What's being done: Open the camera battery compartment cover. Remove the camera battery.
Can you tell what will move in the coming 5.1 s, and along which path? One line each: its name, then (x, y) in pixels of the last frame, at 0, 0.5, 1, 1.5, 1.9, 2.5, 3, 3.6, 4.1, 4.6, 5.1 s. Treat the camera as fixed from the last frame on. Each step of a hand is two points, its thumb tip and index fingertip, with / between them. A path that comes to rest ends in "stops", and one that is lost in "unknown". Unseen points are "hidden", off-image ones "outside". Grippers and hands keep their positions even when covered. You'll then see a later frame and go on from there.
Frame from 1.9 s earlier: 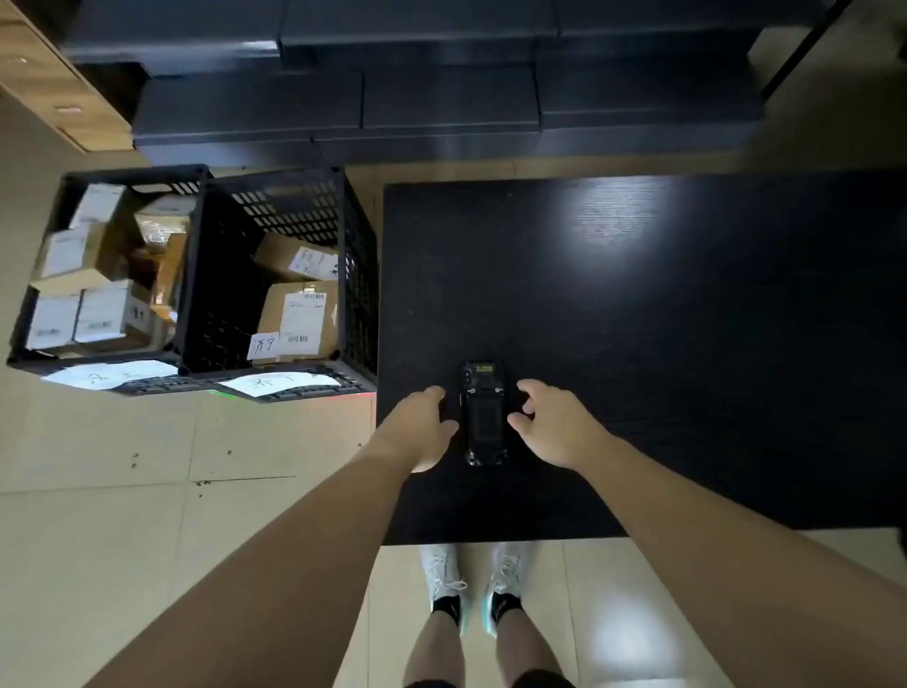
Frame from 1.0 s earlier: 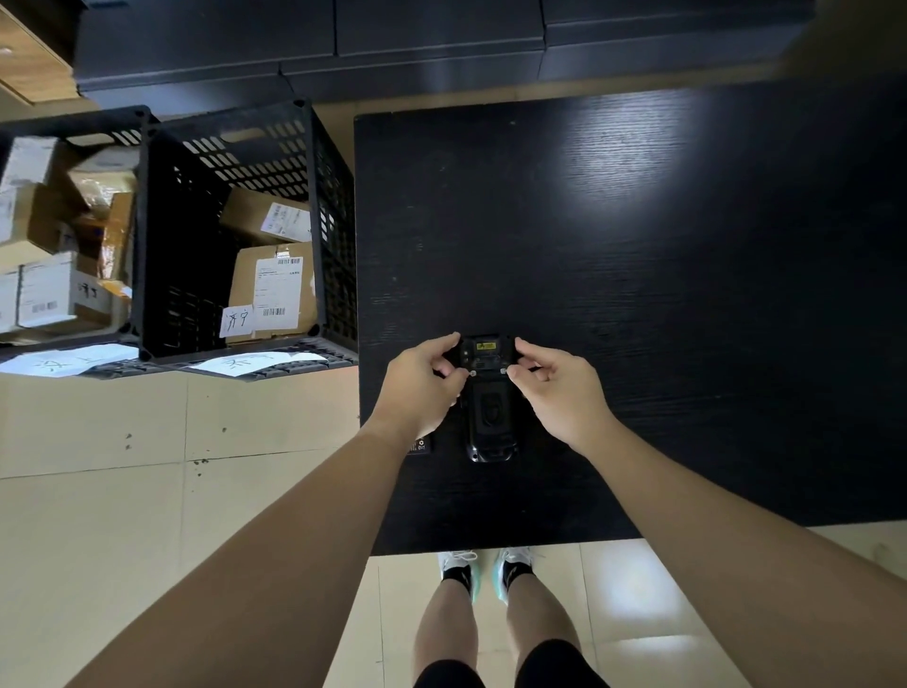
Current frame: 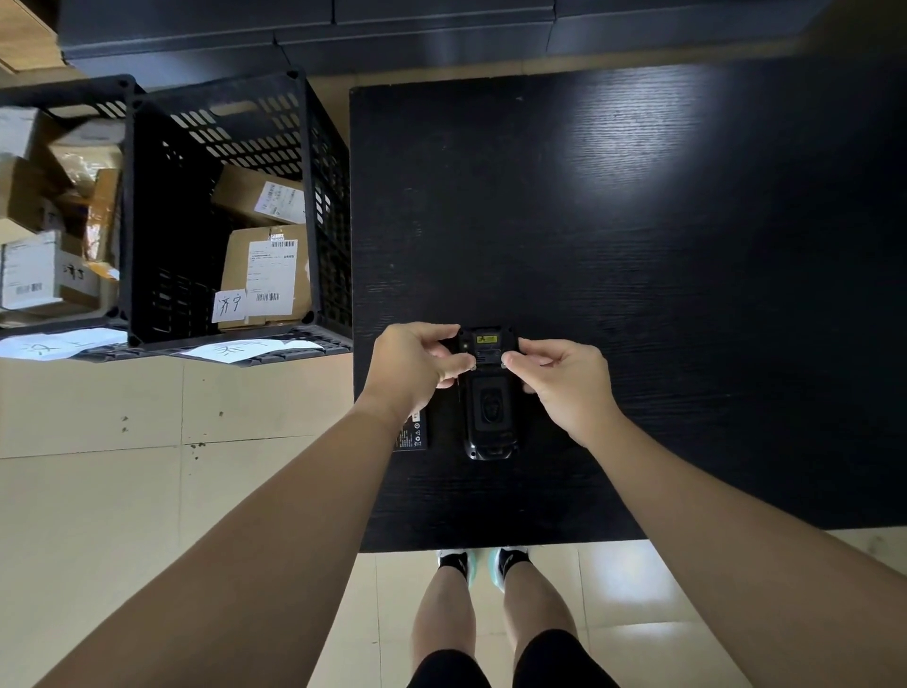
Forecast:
black battery compartment cover: (490, 407) (490, 407) (490, 407) (487, 405) (485, 403) (490, 410) (519, 388) (601, 402) (595, 398) stops
left hand: (471, 361)/(457, 329) (466, 361)/(446, 327) (466, 414)/(459, 378) (464, 415)/(457, 378) (473, 418)/(465, 377) (472, 421)/(465, 389) (495, 401)/(485, 366) (589, 416)/(569, 380) (588, 426)/(578, 394) (581, 423)/(554, 381) (496, 426)/(477, 393)
right hand: (509, 357)/(512, 344) (514, 358)/(519, 333) (501, 405)/(493, 359) (502, 382)/(485, 363) (496, 390)/(485, 365) (510, 408)/(519, 382) (541, 392)/(547, 365) (613, 411)/(627, 383) (604, 412)/(620, 381) (603, 413)/(621, 381) (560, 418)/(568, 386)

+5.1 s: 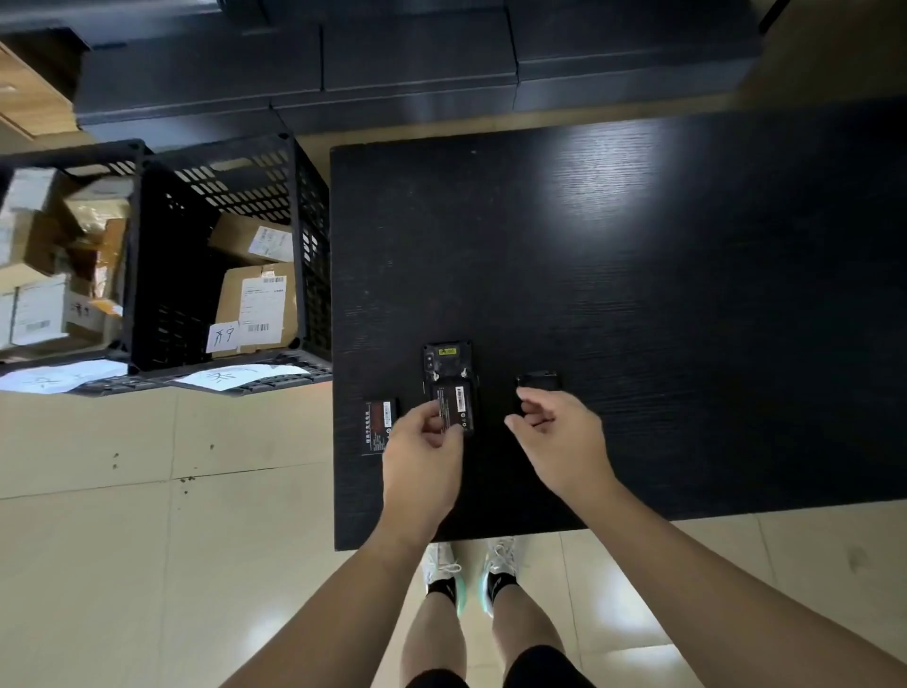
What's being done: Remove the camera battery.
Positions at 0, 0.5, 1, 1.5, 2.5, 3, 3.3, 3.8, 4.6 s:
left hand: (453, 424)/(438, 397) (439, 434)/(433, 400) (442, 434)/(433, 403) (439, 444)/(430, 427) (437, 441)/(428, 423) (436, 437)/(428, 423) (435, 440)/(429, 423) (428, 436)/(428, 416) (438, 418)/(434, 416)
right hand: (512, 417)/(518, 389) (470, 434)/(478, 396) (472, 434)/(475, 399) (473, 435)/(481, 410) (474, 436)/(480, 410) (471, 431)/(475, 406) (473, 431)/(474, 408) (476, 432)/(471, 407) (460, 411)/(471, 403)

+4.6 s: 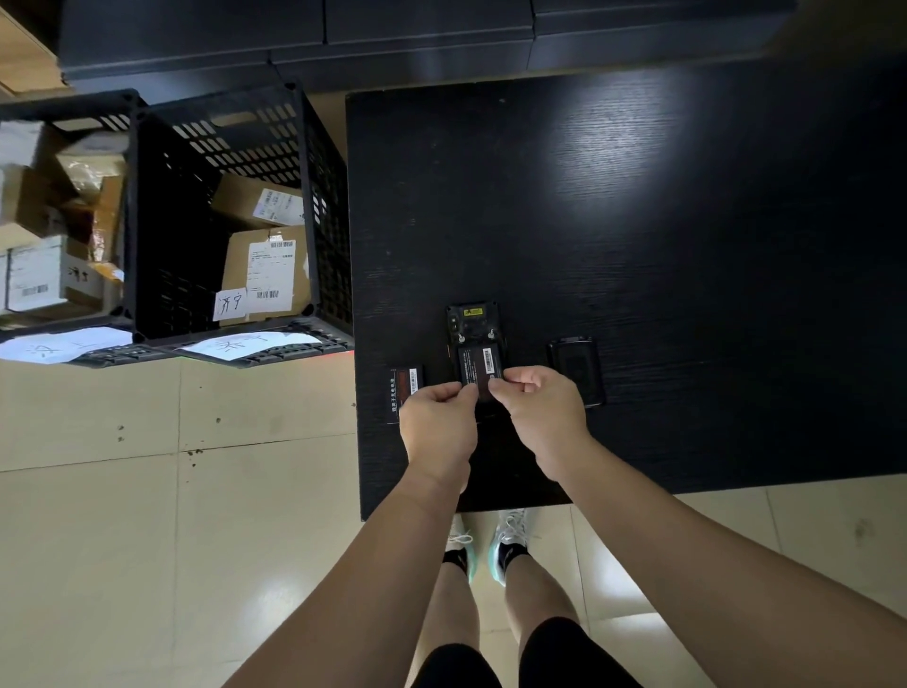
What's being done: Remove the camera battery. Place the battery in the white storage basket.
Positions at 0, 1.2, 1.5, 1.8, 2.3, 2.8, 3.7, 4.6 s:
black battery with barcode label: (480, 372) (519, 351) (620, 331) (871, 348) outside outside outside outside
left hand: (469, 384)/(464, 383) (507, 377)/(499, 366) (594, 363)/(586, 340) (819, 374)/(815, 350) outside outside outside outside
right hand: (493, 378)/(503, 370) (541, 372)/(549, 353) (644, 369)/(653, 340) (900, 394)/outside outside outside outside outside

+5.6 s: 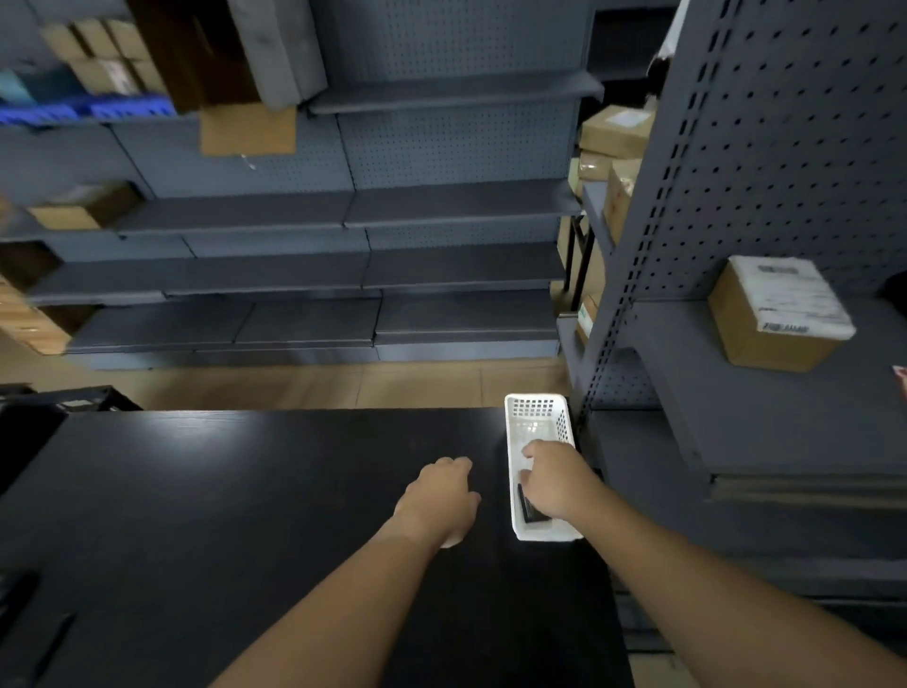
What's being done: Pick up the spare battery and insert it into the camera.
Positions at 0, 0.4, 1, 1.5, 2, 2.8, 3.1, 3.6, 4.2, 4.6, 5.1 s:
left hand: (475, 489)/(467, 461) (353, 528)/(340, 502) outside outside outside outside outside outside outside outside outside
right hand: (524, 469)/(528, 459) (413, 489)/(416, 448) outside outside outside outside outside outside outside outside outside

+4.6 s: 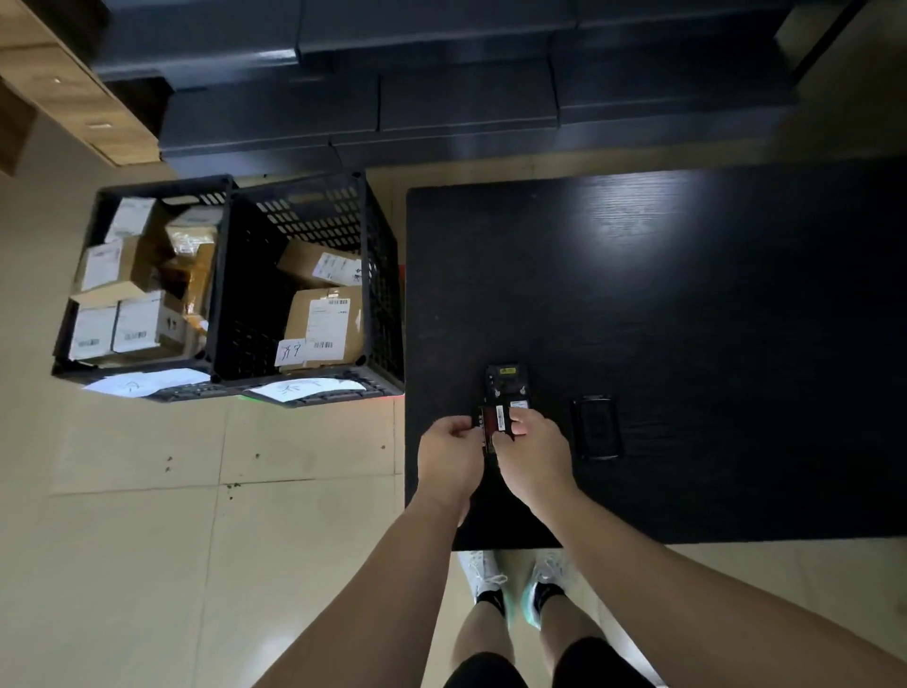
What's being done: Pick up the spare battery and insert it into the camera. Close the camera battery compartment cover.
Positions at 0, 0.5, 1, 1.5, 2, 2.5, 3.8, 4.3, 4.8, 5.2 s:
black battery compartment cover: (597, 427) (597, 427) (597, 427) (597, 427) (597, 427) (597, 427) (597, 425) (599, 425) (527, 414) (512, 424)
black battery with barcode label: (493, 427) (515, 428) (515, 428) (515, 423) (513, 424) (513, 425) (515, 425) (515, 425) hidden hidden
left hand: (474, 431)/(473, 421) (500, 436)/(496, 422) (510, 457)/(503, 422) (508, 451)/(504, 420) (505, 452)/(495, 412) (502, 433)/(480, 413) (588, 435)/(572, 410) (587, 433)/(567, 406) (514, 422)/(502, 393) (497, 429)/(487, 402)
right hand: (501, 433)/(502, 413) (533, 453)/(523, 420) (531, 465)/(530, 420) (529, 455)/(520, 413) (528, 456)/(521, 415) (528, 435)/(542, 413) (624, 438)/(620, 416) (613, 435)/(624, 416) (540, 421)/(548, 403) (525, 427)/(532, 409)

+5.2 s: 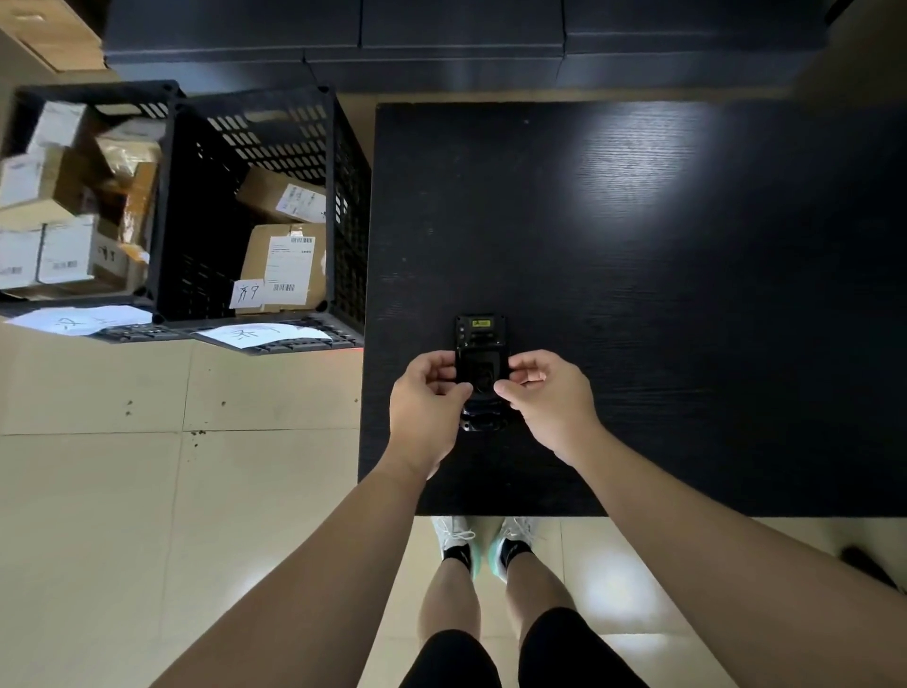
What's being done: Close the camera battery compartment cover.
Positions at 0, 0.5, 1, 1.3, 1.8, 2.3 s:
left hand: (465, 387)/(455, 357) (467, 392)/(457, 362) (465, 392)/(457, 366) (466, 391)/(457, 364) (468, 387)/(455, 367) (469, 359)/(455, 344)
right hand: (496, 386)/(506, 366) (499, 393)/(509, 373) (499, 388)/(507, 369) (499, 387)/(509, 368) (498, 387)/(506, 370) (500, 359)/(509, 343)

